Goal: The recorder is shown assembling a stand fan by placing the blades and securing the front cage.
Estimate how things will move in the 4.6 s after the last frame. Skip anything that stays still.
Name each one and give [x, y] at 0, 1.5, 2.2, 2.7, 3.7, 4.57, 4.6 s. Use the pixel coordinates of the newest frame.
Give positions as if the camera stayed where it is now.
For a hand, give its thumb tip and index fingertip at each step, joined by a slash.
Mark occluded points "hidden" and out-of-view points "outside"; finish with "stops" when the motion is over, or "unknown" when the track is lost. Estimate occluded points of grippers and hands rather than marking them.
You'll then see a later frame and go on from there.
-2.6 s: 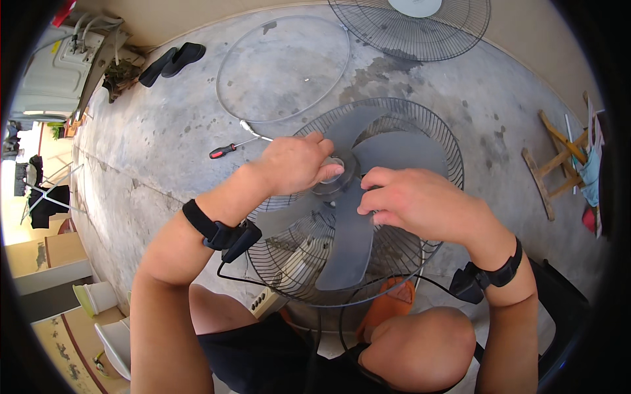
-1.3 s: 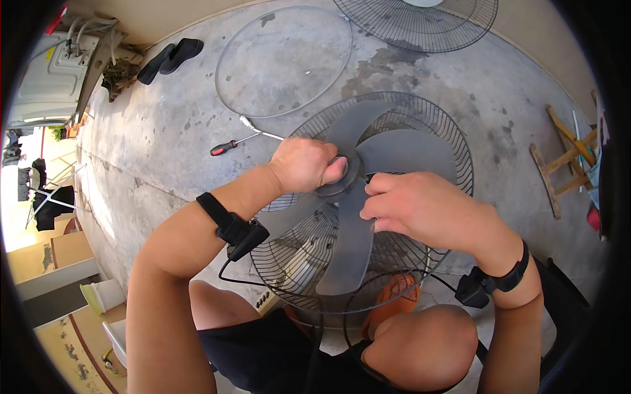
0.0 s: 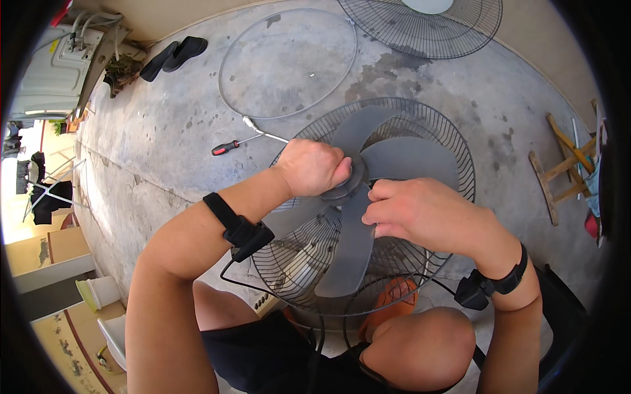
front wire fan grille with white badge: [427, 3] [427, 3] [427, 3] [427, 3] outside hidden hidden
left hand: [346, 164]/[326, 168] [348, 167]/[325, 168] [310, 144]/[321, 146] [188, 93]/[258, 109] [206, 63]/[259, 88] [214, 59]/[250, 65] [211, 55]/[257, 61]
right hand: [381, 235]/[390, 225] [381, 237]/[385, 225] [478, 55]/[472, 44] [513, 34]/[513, 47] [502, 16]/[490, 26] unknown

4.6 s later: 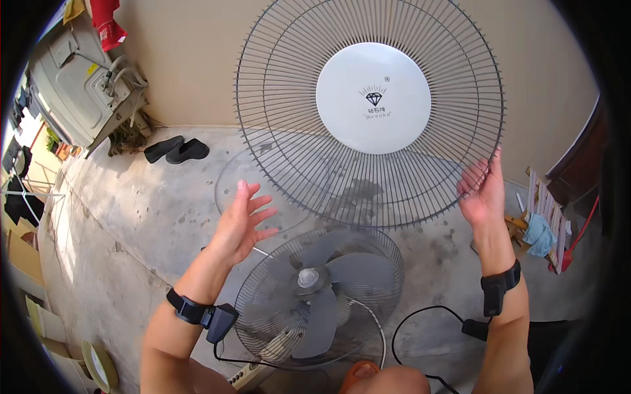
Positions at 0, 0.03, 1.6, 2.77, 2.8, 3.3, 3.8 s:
front wire fan grille with white badge: [374, 98] [369, 97] [308, 240] [307, 258] [308, 257] [306, 263] [301, 262]
left hand: [243, 186]/[259, 194] [242, 184]/[265, 192] [234, 268]/[237, 285] [239, 273]/[242, 293] [239, 273]/[242, 292] stops
right hand: [498, 145]/[489, 171] [496, 150]/[486, 176] [401, 197]/[397, 209] [390, 239]/[401, 252] [391, 240]/[403, 252] [396, 239]/[402, 251] [394, 240]/[399, 248]

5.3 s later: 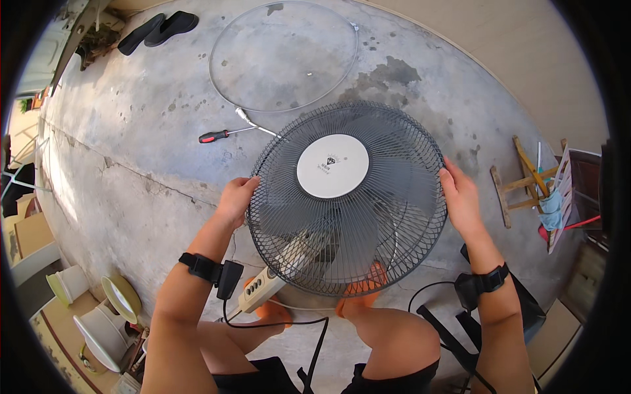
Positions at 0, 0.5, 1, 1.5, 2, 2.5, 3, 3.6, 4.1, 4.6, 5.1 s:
front wire fan grille with white badge: [332, 165] [322, 172] [315, 184] [342, 194] [335, 200] [331, 200] [329, 197] [332, 196] [335, 198] [340, 199] [341, 201]
stand fan with grey blades and rear cage: [344, 205] [336, 206] [326, 207] [345, 210] [342, 214] [342, 214] [339, 211] [341, 210] [344, 213] stops
left hand: [256, 178]/[258, 184] [251, 185]/[253, 186] [243, 188]/[246, 179] [269, 162]/[266, 181] [268, 168]/[270, 180] [267, 165]/[274, 179] [263, 165]/[271, 180] [265, 163]/[272, 180] [266, 169]/[270, 184] stops
right hand: [441, 172]/[445, 162] [425, 178]/[431, 163] [416, 194]/[424, 177] [441, 201]/[448, 188] [436, 195]/[446, 186] [432, 198]/[446, 200] [431, 193]/[441, 197] [434, 192]/[445, 196] [435, 189]/[449, 188] stops

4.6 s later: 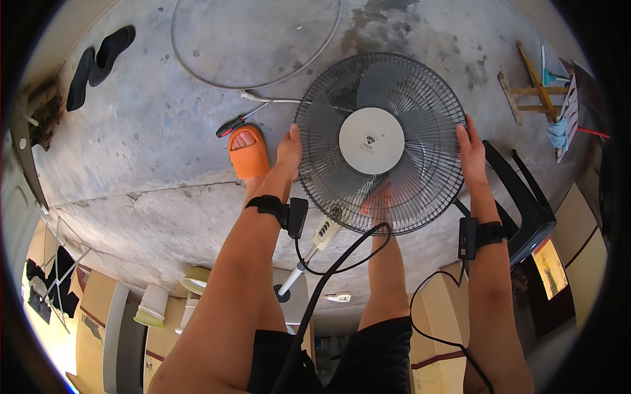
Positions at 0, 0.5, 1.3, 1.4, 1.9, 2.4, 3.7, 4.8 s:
left hand: [292, 127]/[297, 134] [291, 127]/[299, 134] [292, 127]/[296, 139] [291, 128]/[294, 139] [292, 130]/[294, 143] [286, 128]/[299, 138] [318, 94]/[331, 88] [292, 105]/[290, 111]
right hand: [459, 125]/[467, 116] [459, 126]/[468, 117] [458, 130]/[465, 127] [458, 131]/[465, 128] [442, 149]/[465, 132] [442, 150]/[466, 132] unknown

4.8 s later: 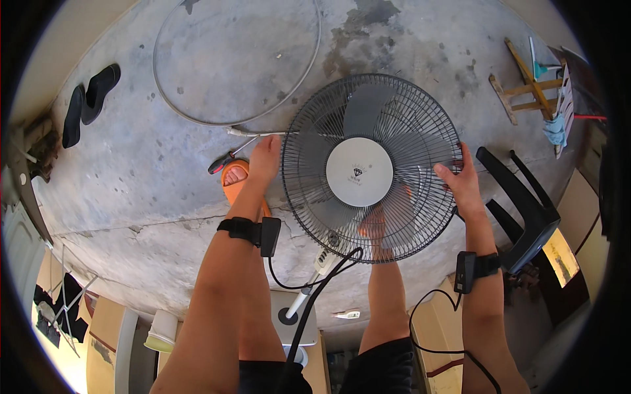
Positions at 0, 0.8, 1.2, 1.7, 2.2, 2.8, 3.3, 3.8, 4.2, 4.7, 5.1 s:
thin grey plastic rim ring: [237, 52] [234, 53] [235, 46] [377, 63] [386, 127] [375, 86] [316, 10] [316, 10] [323, 13] outside [435, 116]
stand fan with grey blades and rear cage: [369, 173] [367, 173] [367, 172] [371, 174] [367, 174] [368, 173] [370, 174] [377, 172] [389, 168] [385, 168] [371, 170]
left hand: [277, 136]/[276, 141] [259, 118]/[253, 109] [252, 111]/[252, 105] [315, 161]/[323, 145] [368, 244]/[374, 231] [227, 115]/[233, 85] [414, 120]/[406, 96] [339, 63]/[334, 62] [377, 64]/[375, 61] [375, 37]/[379, 31] [384, 228]/[402, 206]
right hand: [435, 168]/[456, 145] [434, 167]/[455, 146] [431, 167]/[455, 145] [426, 168]/[455, 145] [423, 164]/[451, 141] [417, 165]/[442, 139] [417, 166]/[446, 143] [416, 169]/[446, 142] [417, 174]/[449, 147] [413, 172]/[444, 145] [421, 164]/[444, 145]

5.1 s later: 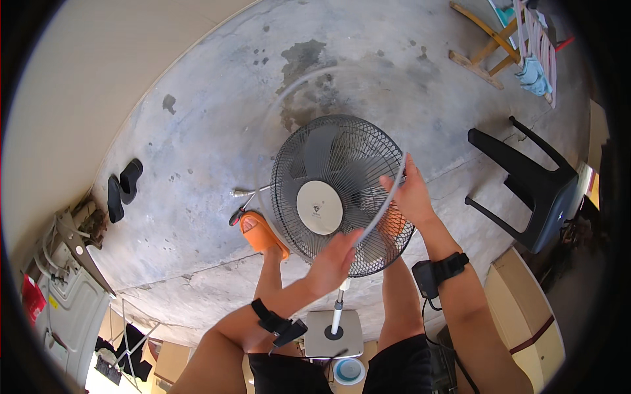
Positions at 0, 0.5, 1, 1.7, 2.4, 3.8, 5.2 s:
front wire fan grille with white badge: [319, 207] [325, 205] [325, 203] [322, 195] [331, 198] [333, 200] [341, 196]
thin grey plastic rim ring: [330, 160] [332, 211] [330, 209] [330, 201] [331, 204] [335, 201] [331, 204]
stand fan with grey blades and rear cage: [339, 200] [342, 202] [342, 201] [347, 196] [347, 200] stops
left hand: [353, 247]/[361, 227] [372, 284]/[381, 268] [379, 281]/[391, 265] [289, 215]/[286, 209] [283, 210]/[291, 210] stops
right hand: [382, 183]/[409, 154] [405, 165]/[411, 149] [401, 169]/[414, 146] [418, 168]/[420, 146] [424, 165]/[421, 147] [431, 169]/[426, 157] [419, 191]/[430, 170]

